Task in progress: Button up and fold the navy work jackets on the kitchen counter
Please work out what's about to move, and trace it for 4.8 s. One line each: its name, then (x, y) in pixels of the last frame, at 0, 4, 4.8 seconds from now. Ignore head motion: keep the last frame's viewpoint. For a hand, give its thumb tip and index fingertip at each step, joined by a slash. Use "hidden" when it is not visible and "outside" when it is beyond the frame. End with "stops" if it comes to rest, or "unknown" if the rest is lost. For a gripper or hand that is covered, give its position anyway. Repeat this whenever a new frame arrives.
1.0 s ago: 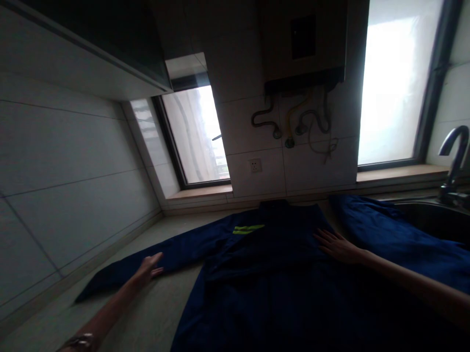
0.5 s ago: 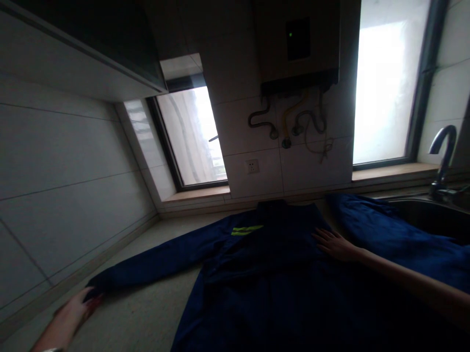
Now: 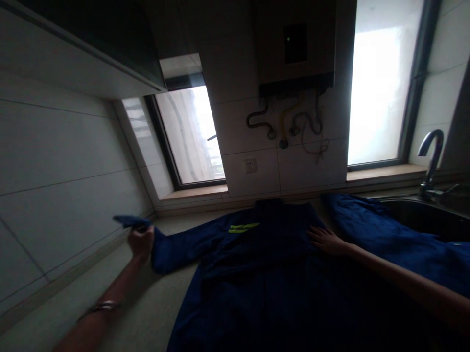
navy work jacket with reflective stripes: (272, 277) (282, 295) (280, 299)
left hand: (164, 220)/(161, 221) (203, 259)/(209, 253) (214, 270)/(200, 277)
right hand: (312, 243)/(307, 233) (352, 266)/(345, 271) (320, 263)/(317, 244)

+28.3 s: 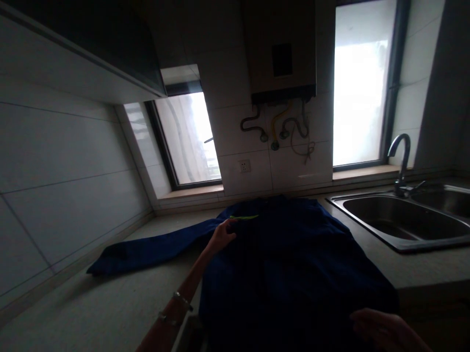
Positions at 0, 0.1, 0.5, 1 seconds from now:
left hand: (234, 236)/(238, 223) (247, 237)/(252, 223) (298, 279)/(303, 258) (302, 284)/(299, 269)

